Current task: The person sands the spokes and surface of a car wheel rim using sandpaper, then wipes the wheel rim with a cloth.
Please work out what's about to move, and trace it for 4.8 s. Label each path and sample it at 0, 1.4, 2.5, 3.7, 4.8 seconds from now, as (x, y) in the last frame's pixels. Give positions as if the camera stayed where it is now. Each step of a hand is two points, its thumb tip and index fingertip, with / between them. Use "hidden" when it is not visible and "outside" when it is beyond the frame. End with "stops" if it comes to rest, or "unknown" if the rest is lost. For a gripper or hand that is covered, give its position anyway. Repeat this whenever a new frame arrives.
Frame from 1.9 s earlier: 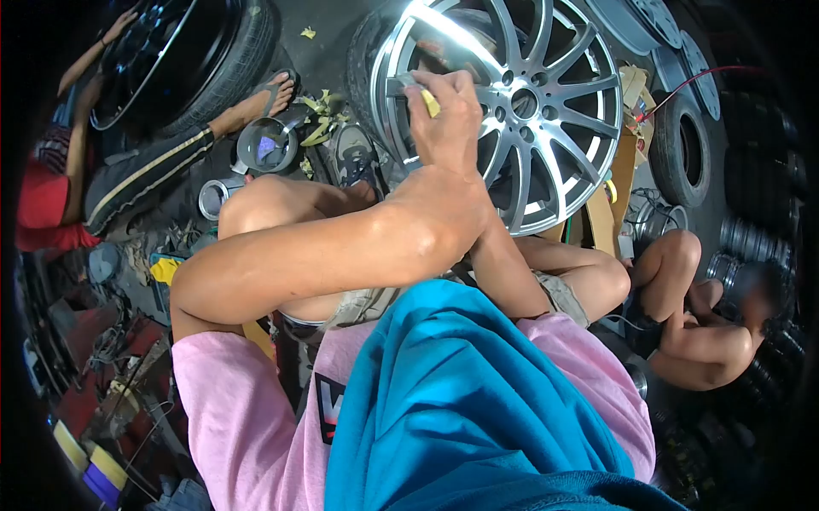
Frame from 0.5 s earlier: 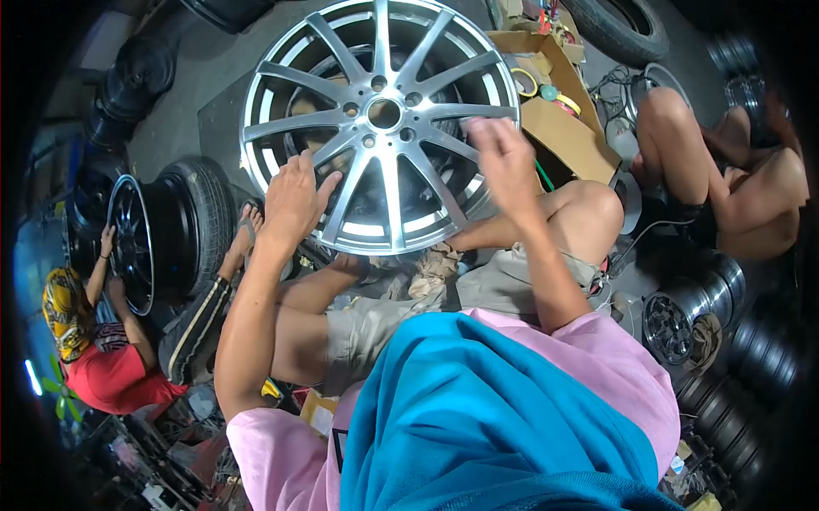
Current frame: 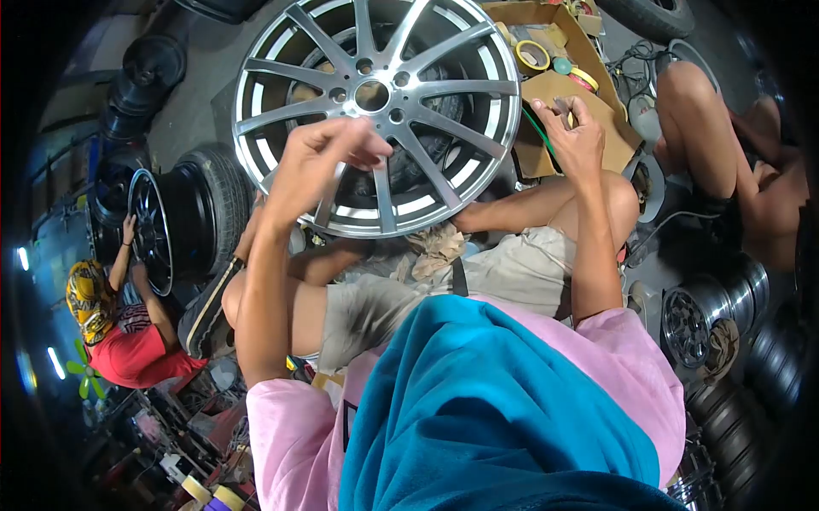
small blade with yellow taped handle: (563, 111) (535, 107) (443, 231) (406, 249) (283, 190)
left hand: (358, 124)/(373, 147) (422, 265)/(416, 257) (426, 300)/(416, 286) (352, 268)/(334, 262) (341, 278)/(333, 267)
right hand: (536, 102)/(558, 117) (522, 105)/(536, 102) (448, 230)/(451, 229) (397, 241)/(401, 233) (283, 198)/(285, 187)

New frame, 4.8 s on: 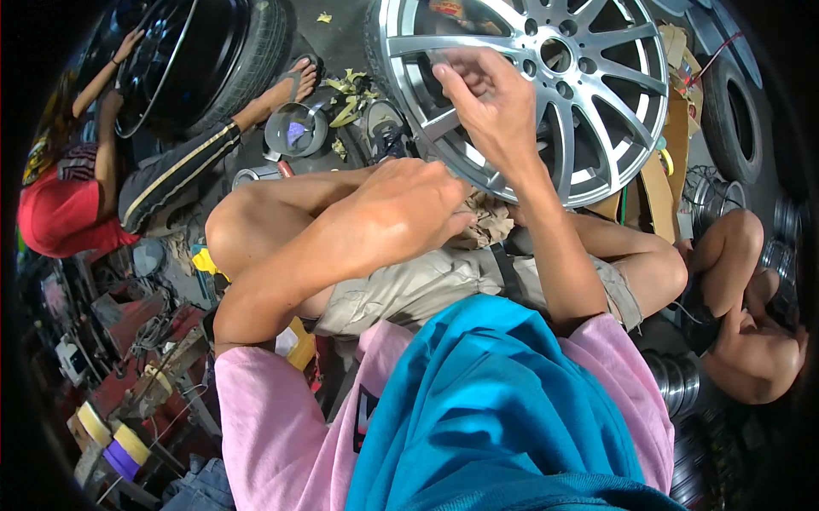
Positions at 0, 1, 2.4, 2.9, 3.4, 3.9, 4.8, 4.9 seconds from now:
small blade with yellow taped handle: (448, 66) (436, 59) (436, 60) (436, 59) (436, 59) (432, 47) (410, 44) (413, 42)
right hand: (444, 74)/(450, 65) (423, 61)/(421, 44) (430, 62)/(427, 49) (428, 61)/(426, 48) (428, 60)/(426, 46) (423, 55)/(422, 43) (406, 48)/(408, 41) (408, 48)/(408, 42)

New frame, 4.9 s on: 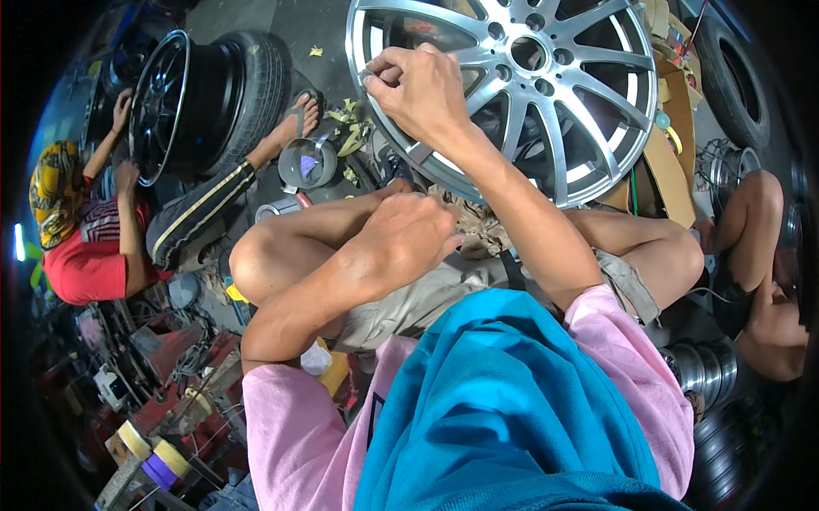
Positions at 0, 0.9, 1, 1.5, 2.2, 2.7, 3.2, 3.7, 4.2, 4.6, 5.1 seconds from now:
small blade with yellow taped handle: (379, 75) (549, 188) (551, 196) (531, 215) (521, 221) (518, 236) (503, 246) (518, 262) (531, 259) (229, 293) (307, 278)
left hand: (452, 242)/(446, 219) (481, 207)/(460, 200) (490, 188)/(470, 182) (560, 77)/(545, 64) (587, 26)/(568, 45) (645, 123)/(631, 108) (628, 132)/(620, 123) (578, 197)/(560, 185) (502, 293)/(498, 271) (239, 304)/(241, 295) (306, 276)/(305, 280)
right hand: (375, 82)/(375, 75) (521, 190)/(541, 176) (526, 203)/(545, 188) (517, 228)/(523, 216) (510, 240)/(514, 223) (511, 258)/(514, 240) (493, 276)/(497, 253) (517, 273)/(505, 260) (537, 289)/(511, 249) (487, 270)/(486, 260) (477, 228)/(474, 221)

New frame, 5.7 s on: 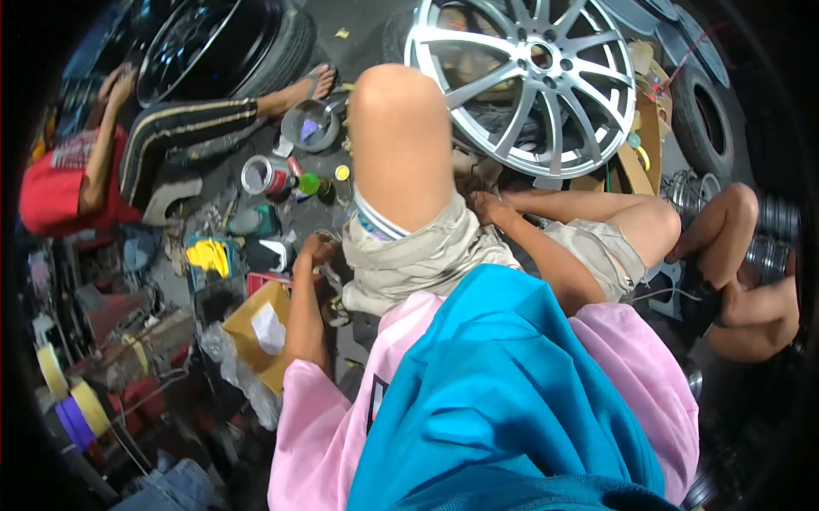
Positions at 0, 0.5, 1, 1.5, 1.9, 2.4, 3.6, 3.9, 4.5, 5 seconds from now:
beige wiping cloth: (476, 185) (461, 184) (498, 201) (466, 79) (557, 111) (539, 138) (653, 159) (542, 206) (469, 112) (534, 198)
left hand: (336, 240)/(333, 245) (270, 144)/(280, 146) (466, 145)/(457, 118) (490, 25)/(484, 24) (435, 15)/(452, 32) (457, 60)/(509, 76) (528, 210)/(532, 191) (557, 274)/(559, 260) outside (370, 8)/(370, 20)
right hand: (470, 206)/(470, 202) (457, 210)/(463, 209) (500, 190)/(486, 203) (507, 149)/(488, 100) (688, 101)/(665, 77) outside (661, 204)/(658, 149) (537, 229)/(525, 164) (442, 78)/(442, 73) (547, 184)/(541, 171)

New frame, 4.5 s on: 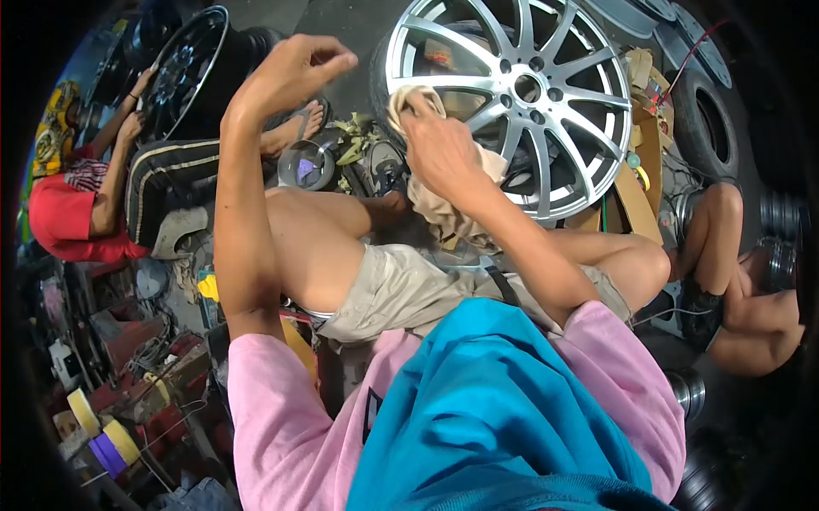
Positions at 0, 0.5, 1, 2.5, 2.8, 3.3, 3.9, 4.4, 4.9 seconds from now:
beige wiping cloth: (448, 172) (519, 249) (490, 194) (525, 176) (543, 170) (552, 200) (511, 138) (583, 154) (498, 62)
left hand: (348, 52)/(342, 52) (339, 67)/(343, 76) (369, 70)/(368, 83) (416, 39)/(399, 32) (419, 40)/(397, 35) (407, 37)/(399, 28) (544, 77)/(542, 95) (489, 149)/(507, 128) (393, 62)/(386, 65)
right hand: (418, 140)/(418, 134) (531, 237)/(525, 223) (483, 202)/(497, 173) (522, 143)/(521, 127) (543, 94)/(533, 78) (543, 175)/(538, 172) (513, 171)/(511, 130) (589, 192)/(584, 149) (445, 34)/(467, 22)

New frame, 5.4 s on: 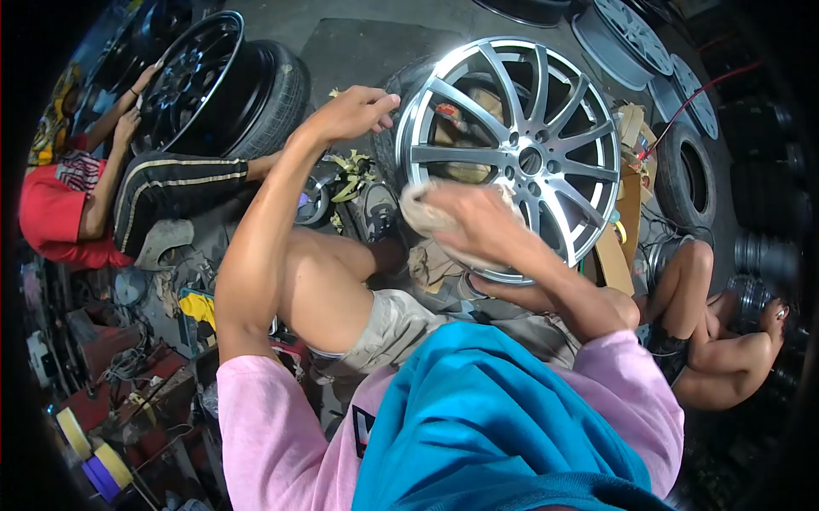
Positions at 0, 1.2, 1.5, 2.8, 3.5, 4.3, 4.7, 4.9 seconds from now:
beige wiping cloth: (450, 217) (595, 236) (467, 312) (485, 270) (466, 304) (732, 202) (421, 305) (633, 171)
left hand: (397, 102)/(390, 112) (427, 116)/(410, 122) (429, 116)/(405, 121) (430, 119)/(403, 124) (425, 124)/(407, 134) (414, 97)/(405, 122) stops
right hand: (436, 226)/(426, 195) (602, 223)/(609, 235) (476, 328)/(483, 313) (504, 278)/(504, 261) (516, 305)/(513, 279) (724, 228)/(727, 215) (454, 316)/(450, 295) (668, 216)/(660, 213)

